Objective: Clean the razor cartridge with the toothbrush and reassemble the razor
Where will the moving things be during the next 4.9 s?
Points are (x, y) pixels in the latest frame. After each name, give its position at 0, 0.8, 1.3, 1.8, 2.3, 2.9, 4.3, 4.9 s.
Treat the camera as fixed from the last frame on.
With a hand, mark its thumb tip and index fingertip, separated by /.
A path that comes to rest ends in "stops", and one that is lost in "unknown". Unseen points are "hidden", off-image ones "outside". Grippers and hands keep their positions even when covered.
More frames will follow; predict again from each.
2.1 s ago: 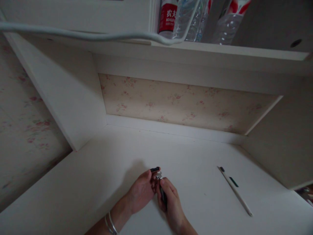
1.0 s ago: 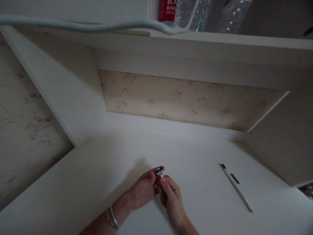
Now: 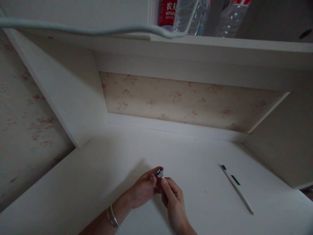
green and black razor cartridge: (159, 172) (157, 174) (154, 178) (155, 179) (156, 179) (156, 177) (156, 179) (156, 180)
left hand: (157, 179)/(163, 171) (155, 179)/(162, 171) (155, 188)/(157, 180) (155, 189)/(159, 173) (156, 188)/(160, 182) (157, 187)/(160, 178) (156, 189)/(161, 178) (157, 190)/(161, 181)
right hand: (163, 180)/(158, 189) (162, 179)/(161, 191) (160, 182)/(163, 197) (160, 183)/(164, 197) (161, 183)/(167, 197) (161, 182)/(164, 196) stops

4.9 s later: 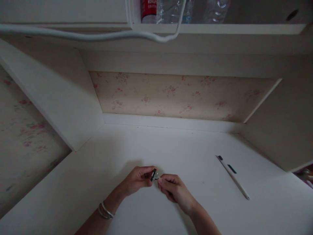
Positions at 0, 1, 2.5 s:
black and grey razor handle: (166, 185) (166, 193) (159, 180)
green and black razor cartridge: (153, 175) (153, 182) (154, 163)
left hand: (153, 185)/(158, 176) (154, 194)/(158, 187) (153, 168)/(154, 166)
right hand: (159, 178)/(162, 190) (159, 180)/(159, 194) (159, 168)/(154, 174)

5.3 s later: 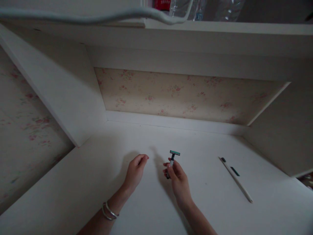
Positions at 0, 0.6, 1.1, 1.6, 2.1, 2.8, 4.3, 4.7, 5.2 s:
black and grey razor handle: (170, 166) (170, 166) (180, 162) (227, 172) (227, 172) (228, 178) stops
green and black razor cartridge: (175, 153) (174, 153) (184, 149) (220, 159) (220, 160) (217, 161) stops
left hand: (148, 156)/(149, 159) (148, 157)/(150, 159) (150, 158)/(152, 161) (153, 162)/(156, 165) (154, 163)/(155, 167) (154, 163)/(156, 168) (153, 172)/(159, 173) stops
right hand: (169, 165)/(168, 160) (169, 165)/(167, 160) (180, 162)/(179, 159) (225, 173)/(223, 173) (225, 173)/(224, 175) (207, 173)/(204, 172) (155, 170)/(149, 171) stops

